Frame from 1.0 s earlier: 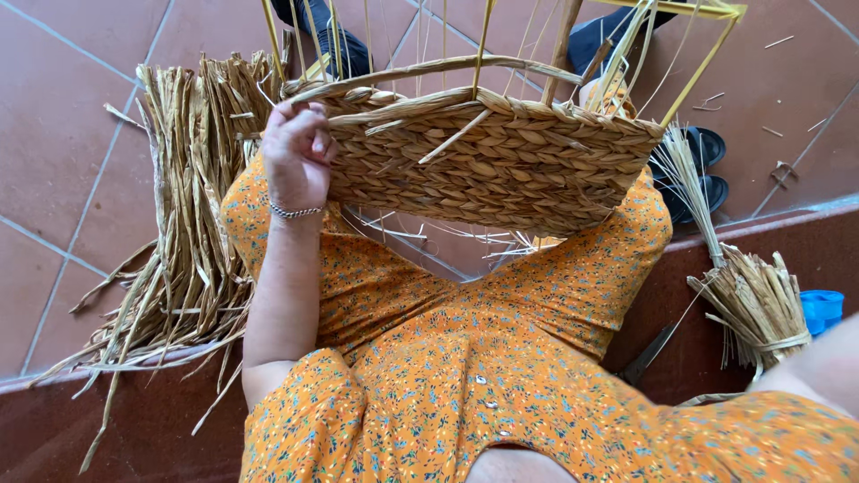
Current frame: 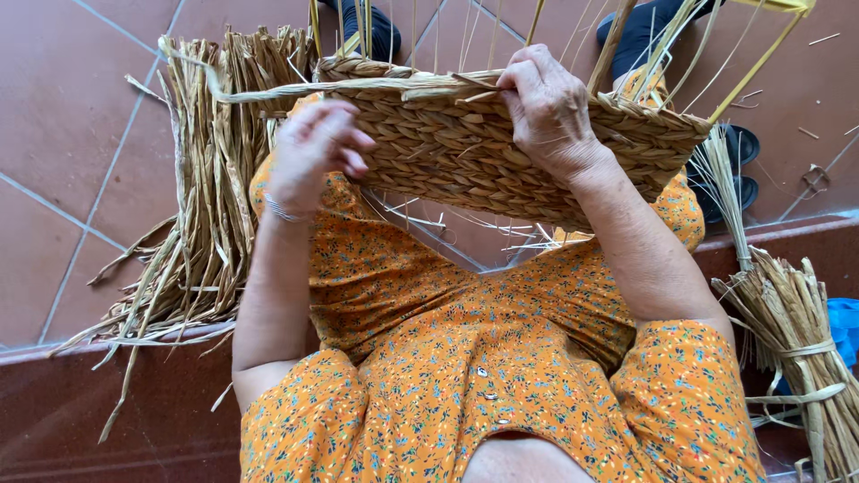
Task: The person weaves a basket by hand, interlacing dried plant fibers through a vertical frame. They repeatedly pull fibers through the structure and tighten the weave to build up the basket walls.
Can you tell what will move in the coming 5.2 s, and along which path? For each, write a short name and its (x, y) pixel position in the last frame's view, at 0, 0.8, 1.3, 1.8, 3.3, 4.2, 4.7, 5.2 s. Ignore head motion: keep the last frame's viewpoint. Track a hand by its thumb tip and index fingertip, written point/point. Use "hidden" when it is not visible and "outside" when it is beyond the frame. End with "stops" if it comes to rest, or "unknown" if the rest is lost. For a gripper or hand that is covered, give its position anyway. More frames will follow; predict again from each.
long dried fiber strand: (322, 87) (291, 120) (312, 141) (381, 139) (395, 133) (400, 132) (384, 130) (346, 136)
long dried fiber strand: hidden hidden hidden hidden (385, 95) (210, 112) (256, 96) (294, 84)
left hand: (336, 108)/(343, 108) (460, 92)/(475, 93) (448, 81)/(442, 72) unknown
right hand: (503, 92)/(507, 86) (500, 77)/(498, 68) (496, 71)/(495, 70) (507, 75)/(518, 70) (468, 115)/(473, 82) (508, 130)/(506, 112) (495, 76)/(502, 57) (501, 106)/(510, 99)

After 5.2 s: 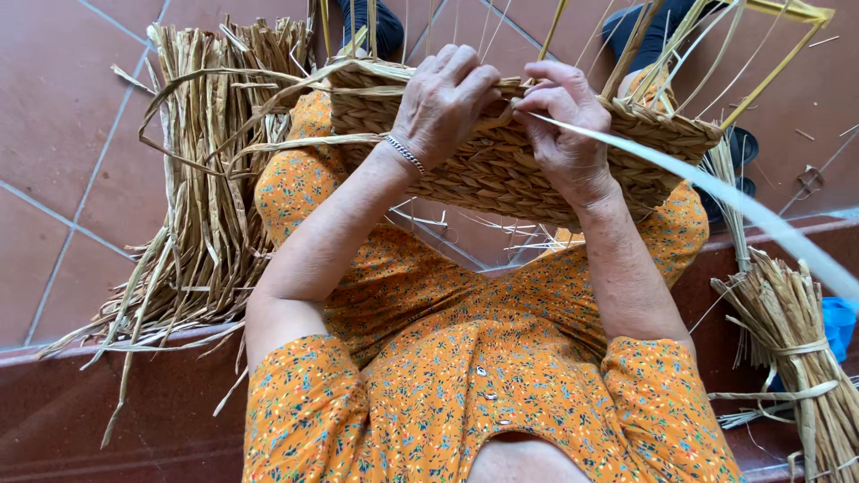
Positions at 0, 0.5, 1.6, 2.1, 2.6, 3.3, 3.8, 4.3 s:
long dried fiber strand: (356, 138) (354, 136) (337, 118) (381, 130) (372, 126) (320, 65) (353, 81) (351, 101)
long dried fiber strand: (302, 83) (301, 84) (352, 73) (291, 94) (303, 106) (346, 30) (323, 11) (290, 22)
left hand: (493, 93)/(487, 77) (441, 134)/(436, 112) (446, 39)/(442, 41) (410, 87)/(397, 46) (383, 128)/(381, 120) (448, 63)/(443, 34) (357, 49)/(389, 72) (363, 84)/(363, 61)
right hand: (516, 109)/(526, 102) (510, 63)/(525, 43) (498, 71)/(494, 58) (475, 82)/(478, 76) (475, 49)/(477, 49) (476, 69)/(472, 57) (471, 52)/(470, 42) (471, 56)/(479, 50)

